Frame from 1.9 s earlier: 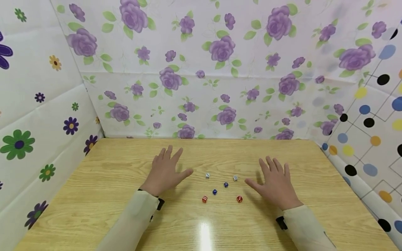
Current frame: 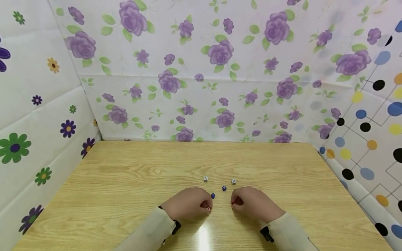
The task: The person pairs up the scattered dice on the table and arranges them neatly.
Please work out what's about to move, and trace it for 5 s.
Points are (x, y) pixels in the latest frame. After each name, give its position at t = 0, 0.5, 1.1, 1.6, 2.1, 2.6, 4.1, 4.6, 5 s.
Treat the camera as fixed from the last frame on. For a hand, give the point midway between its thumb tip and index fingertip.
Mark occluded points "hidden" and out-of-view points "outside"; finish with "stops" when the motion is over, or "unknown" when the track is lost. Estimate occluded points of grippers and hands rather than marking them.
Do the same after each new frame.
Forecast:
red die: (209, 208) (210, 209) (209, 209) (211, 211) (210, 211) (211, 212) (214, 220) (215, 223) (216, 225)
red die: (233, 204) (233, 205) (233, 207) (232, 207) (231, 209) (230, 210) (228, 221) (226, 225) (226, 226)
left hand: (207, 209) (206, 208) (207, 210) (206, 210) (208, 211) (208, 212) (210, 219) (210, 222) (212, 223)
right hand: (230, 204) (230, 203) (229, 206) (229, 205) (228, 208) (227, 209) (227, 218) (226, 223) (227, 222)

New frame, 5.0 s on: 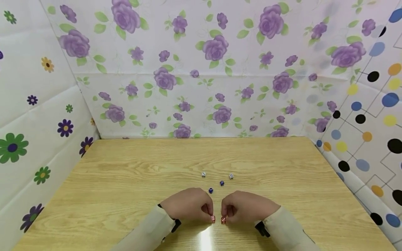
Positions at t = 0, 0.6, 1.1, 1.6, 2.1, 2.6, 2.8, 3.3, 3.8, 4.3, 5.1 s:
right hand: (224, 216) (223, 218) (222, 219) (221, 220) (221, 221) stops

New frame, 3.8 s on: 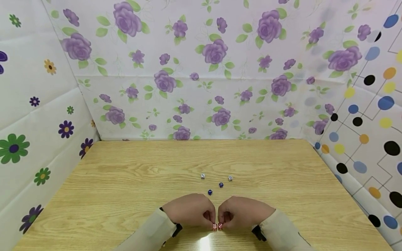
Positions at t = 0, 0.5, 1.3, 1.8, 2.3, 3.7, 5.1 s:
blue die: (221, 185) (221, 185) (221, 185) (221, 185) (221, 185) (220, 186) (223, 193)
left hand: (210, 224) (209, 224) (210, 224) (210, 224) (208, 211) (206, 194) (210, 196)
right hand: (220, 223) (220, 224) (220, 225) (220, 224) (223, 207) (220, 183) (222, 191)

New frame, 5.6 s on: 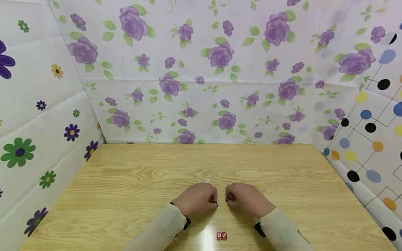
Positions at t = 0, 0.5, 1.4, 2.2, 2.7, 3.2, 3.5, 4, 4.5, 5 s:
blue die: (215, 204) (217, 206) (219, 209) stops
blue die: (228, 199) (226, 205) (226, 208) (224, 208) stops
right hand: (226, 198) (225, 205) (225, 206) (224, 207) stops

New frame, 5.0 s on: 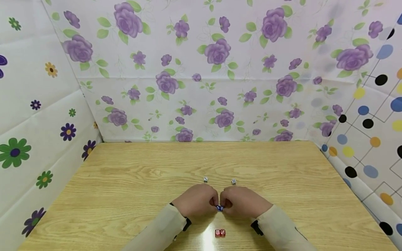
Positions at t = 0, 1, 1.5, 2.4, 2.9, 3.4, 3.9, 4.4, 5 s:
left hand: (214, 207) (214, 207) (213, 207) (202, 176) (205, 178) (204, 180) (205, 181) (207, 183) (208, 185)
right hand: (221, 207) (221, 207) (224, 207) (233, 178) (230, 180) (231, 180) (232, 179) (231, 182) (231, 184)

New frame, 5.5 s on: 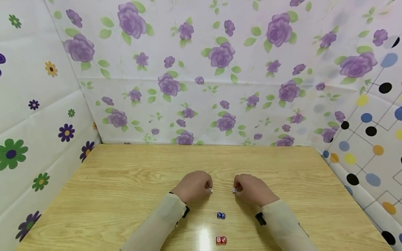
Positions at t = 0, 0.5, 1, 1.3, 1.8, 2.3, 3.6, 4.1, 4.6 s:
white die: (211, 190) (212, 192) (214, 192) (214, 193) (217, 194) stops
white die: (234, 190) (232, 193) (231, 192) (230, 193) (227, 194) (227, 194) stops
right hand: (233, 189) (231, 191) (229, 191) (228, 192) (226, 193) stops

